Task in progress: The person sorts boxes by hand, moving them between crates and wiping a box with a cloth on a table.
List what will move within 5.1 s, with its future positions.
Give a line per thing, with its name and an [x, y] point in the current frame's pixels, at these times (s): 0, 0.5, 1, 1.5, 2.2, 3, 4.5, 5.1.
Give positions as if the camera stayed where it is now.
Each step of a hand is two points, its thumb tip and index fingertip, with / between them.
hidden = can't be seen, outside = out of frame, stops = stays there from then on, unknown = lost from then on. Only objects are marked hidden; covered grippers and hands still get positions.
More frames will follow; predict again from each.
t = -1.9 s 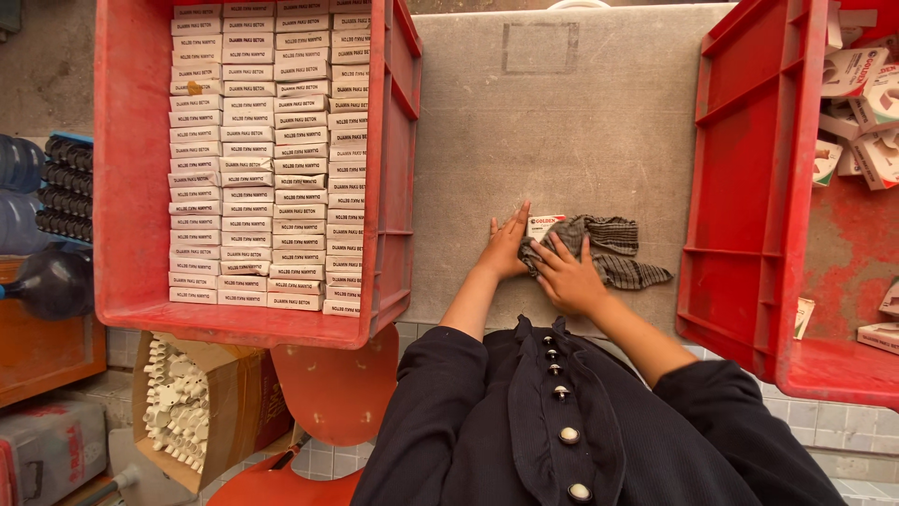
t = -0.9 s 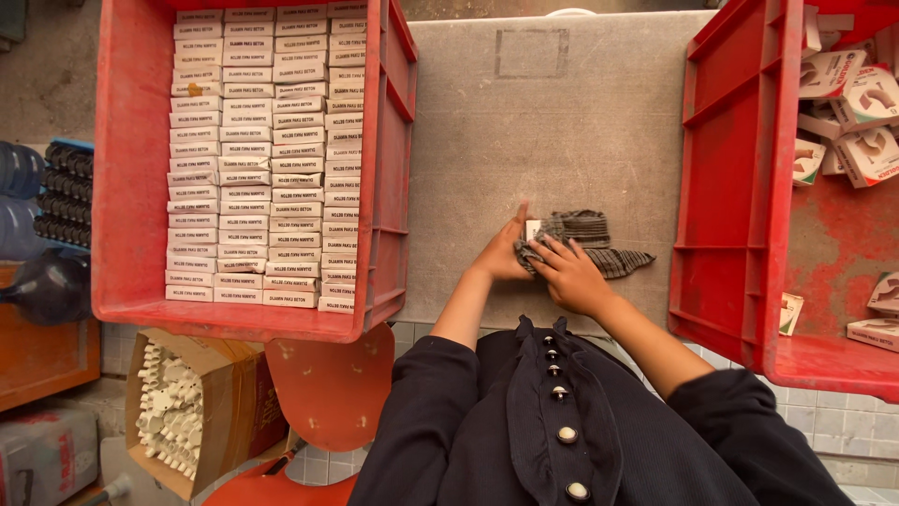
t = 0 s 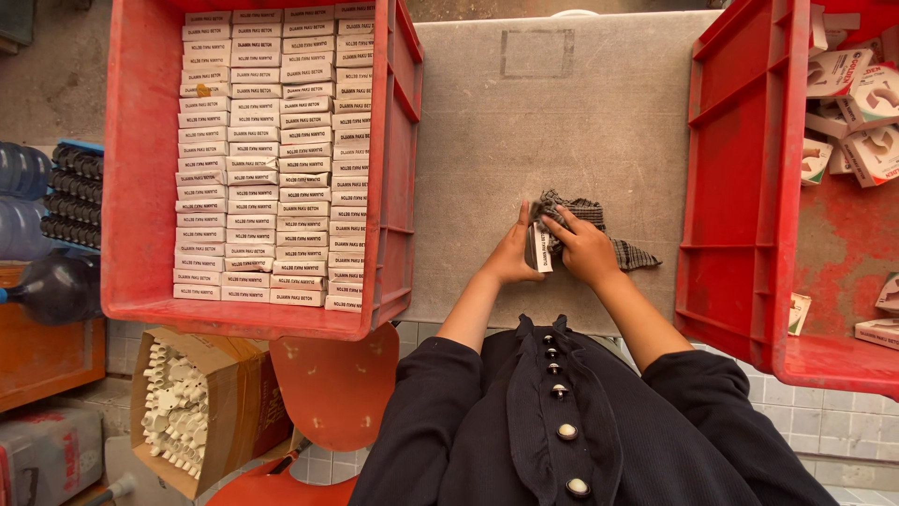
small white printed box: [542, 247] [502, 235] [435, 151] [210, 35] outside [191, 4] stops
small white printed box: hidden hidden hidden hidden hidden hidden [801, 145] outside
left hand: [550, 286]/[528, 200] [518, 270]/[479, 226] [426, 205]/[371, 162] [186, 38]/[142, 29] [172, 2]/outside outside [822, 103]/[776, 144] outside/[861, 57]
right hand: [567, 239]/[535, 217] [533, 266]/[542, 254] [469, 173]/[462, 140] [199, 45]/[219, 6] [162, 7]/outside outside/[222, 2] [826, 143]/[807, 143] outside

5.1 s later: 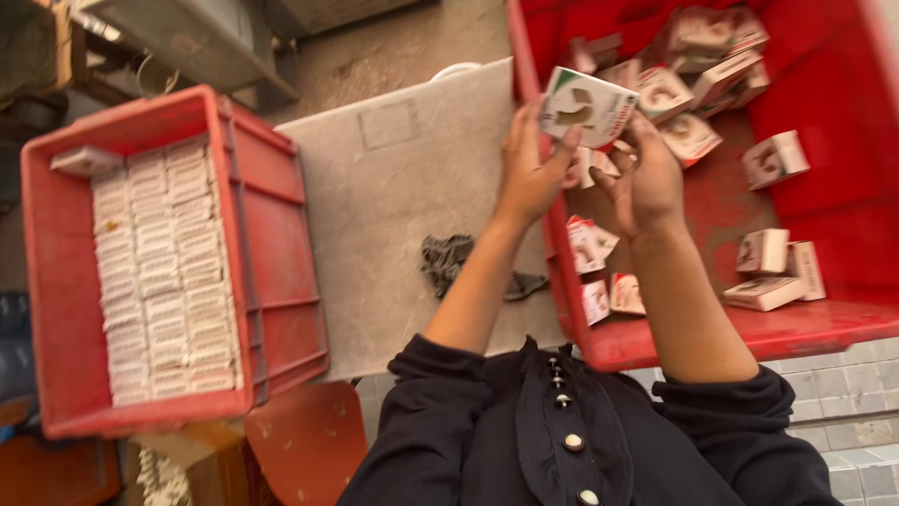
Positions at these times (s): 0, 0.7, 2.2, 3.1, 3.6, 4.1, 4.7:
dark checked cloth: [461, 267] [461, 273] [432, 277] [449, 269] [438, 289] [438, 290] [448, 269]
small white printed box: [587, 108] [387, 283] [391, 293] [397, 288] [390, 290] [392, 291] [402, 291]
left hand: [578, 136]/[547, 99] [417, 319]/[361, 268] [405, 318]/[374, 253] [406, 320]/[374, 252] [409, 325]/[374, 254] [414, 320]/[376, 252] [412, 327]/[384, 257]
right hand: [634, 124]/[627, 109] [430, 282]/[420, 247] [405, 304]/[381, 297] [426, 284]/[394, 262] [427, 313]/[389, 313] [428, 325]/[391, 327] [431, 272]/[397, 257]

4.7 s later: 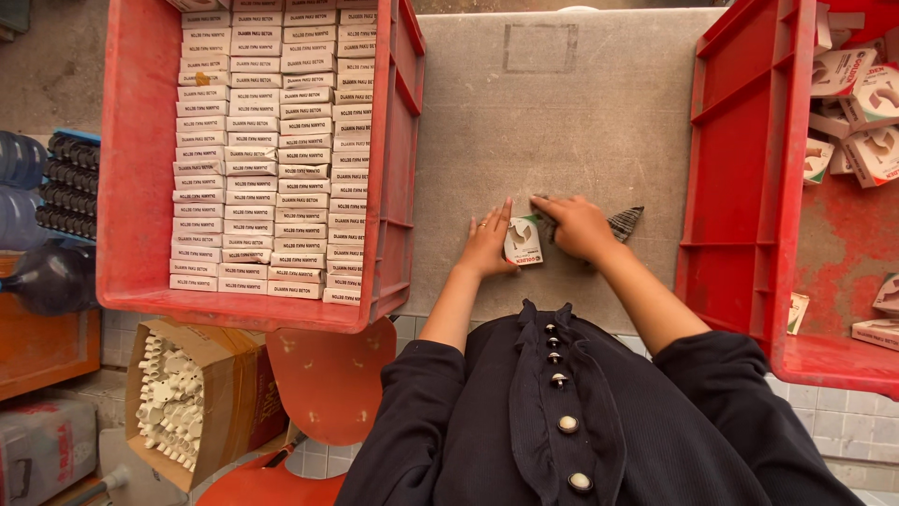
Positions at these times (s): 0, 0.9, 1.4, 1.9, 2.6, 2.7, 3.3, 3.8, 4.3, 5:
dark checked cloth: [587, 229] [558, 232] [573, 231] [566, 228] [552, 238] [549, 247] [543, 244] [549, 226] [578, 215] [583, 213]
small white printed box: [523, 240] [515, 241] [520, 239] [520, 241] [506, 239] [507, 241] [506, 242] [522, 247] [502, 237] [409, 134]
left hand: [522, 281]/[513, 199] [524, 281]/[499, 197] [517, 278]/[500, 197] [520, 279]/[499, 199] [520, 281]/[493, 198] [522, 283]/[492, 200] [521, 285]/[495, 202] [523, 282]/[509, 207] [511, 271]/[480, 216] [391, 190]/[324, 141]
right hand: [565, 228]/[528, 203] [534, 257]/[499, 241] [550, 265]/[514, 251] [544, 250]/[500, 229] [540, 270]/[498, 241] [538, 278]/[498, 262] [527, 275]/[492, 264] [534, 261]/[506, 246] [552, 262]/[551, 222] [418, 168]/[421, 125]

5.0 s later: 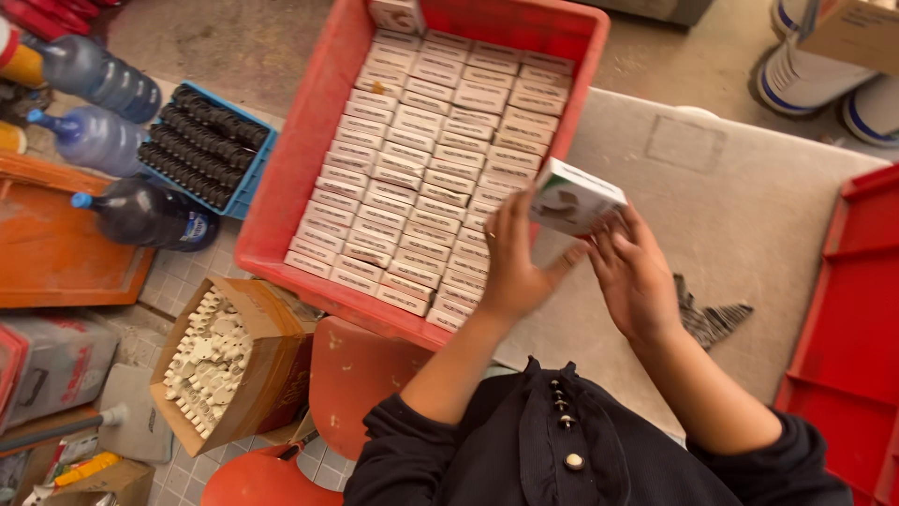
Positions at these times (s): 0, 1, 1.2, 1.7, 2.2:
small white printed box: [576, 200] [395, 30] stops
left hand: [591, 258]/[536, 195] [387, 15]/outside [391, 8]/outside [415, 10]/[387, 14] outside
right hand: [615, 244]/[620, 203] [374, 18]/[406, 10] [371, 15]/[400, 11] [442, 8]/[455, 30] outside

